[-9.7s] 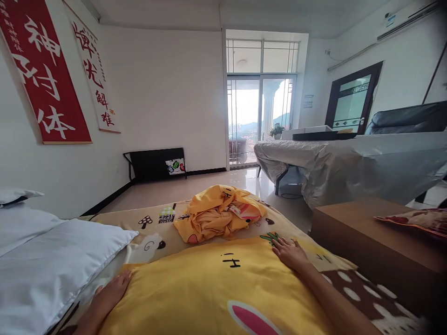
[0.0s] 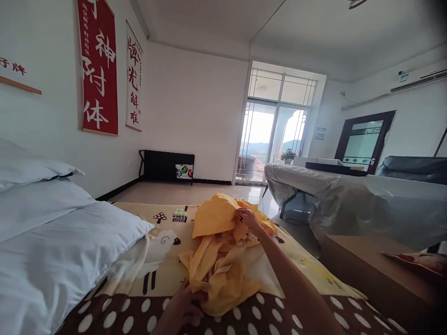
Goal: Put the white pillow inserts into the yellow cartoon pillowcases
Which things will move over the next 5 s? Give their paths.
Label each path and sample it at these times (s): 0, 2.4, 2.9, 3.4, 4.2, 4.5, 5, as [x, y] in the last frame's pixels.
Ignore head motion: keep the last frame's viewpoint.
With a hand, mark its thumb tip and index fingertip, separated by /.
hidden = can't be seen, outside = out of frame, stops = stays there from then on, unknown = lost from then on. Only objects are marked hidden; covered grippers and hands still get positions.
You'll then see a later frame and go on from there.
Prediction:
yellow rabbit-print pillowcase: [218, 274] hidden hidden outside outside outside outside
pile of yellow cartoon pillowcases: [230, 217] [233, 219] [246, 225] stops
right hand: [234, 208]/[234, 208] [240, 245]/[238, 230] [303, 303]/[295, 287] outside/[279, 304] [340, 281]/[316, 264] [336, 274]/[319, 268] [326, 275]/[311, 275]

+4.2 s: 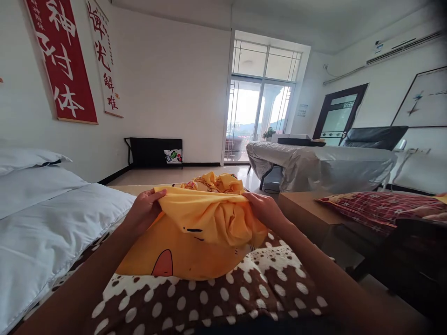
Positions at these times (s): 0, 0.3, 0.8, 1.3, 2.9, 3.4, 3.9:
yellow rabbit-print pillowcase: [199, 231] [200, 242] [205, 246] [219, 237] [187, 202] [201, 233] [199, 257]
left hand: [169, 192]/[170, 191] [171, 205]/[173, 201] [232, 327]/[240, 318] [180, 258]/[193, 246] [119, 148]/[113, 154] [150, 178]/[149, 174] [221, 194]/[216, 196]
right hand: [249, 202]/[241, 197] [249, 200]/[244, 200] [243, 201]/[239, 204] [253, 212]/[255, 212] [245, 178]/[243, 181] [248, 186]/[250, 190] [219, 203]/[223, 191]

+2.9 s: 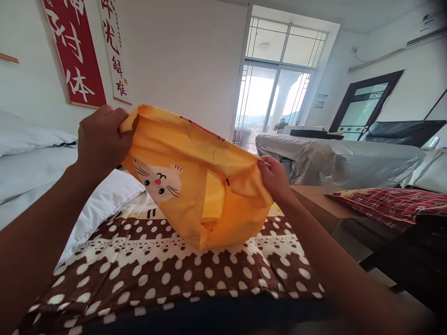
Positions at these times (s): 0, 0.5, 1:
yellow rabbit-print pillowcase: [198, 181] [210, 212] [209, 232]
left hand: [133, 122]/[128, 129] [161, 158]/[160, 155] [233, 175]/[227, 178]
right hand: [257, 162]/[254, 165] [261, 168]/[262, 174] [231, 183]/[234, 173]

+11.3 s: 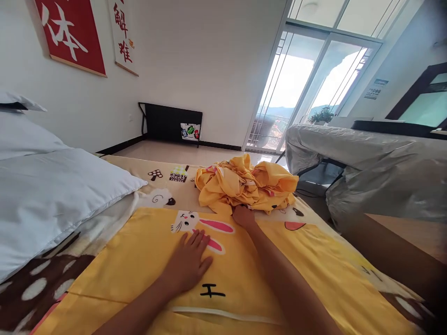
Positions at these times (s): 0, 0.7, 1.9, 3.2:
left hand: [213, 258]/[211, 238] [211, 256]/[210, 238] [224, 240]/[223, 229] [219, 238]/[216, 227]
right hand: [233, 209]/[236, 210] [209, 210]/[208, 205] [226, 237]/[222, 227] [239, 237]/[238, 225]

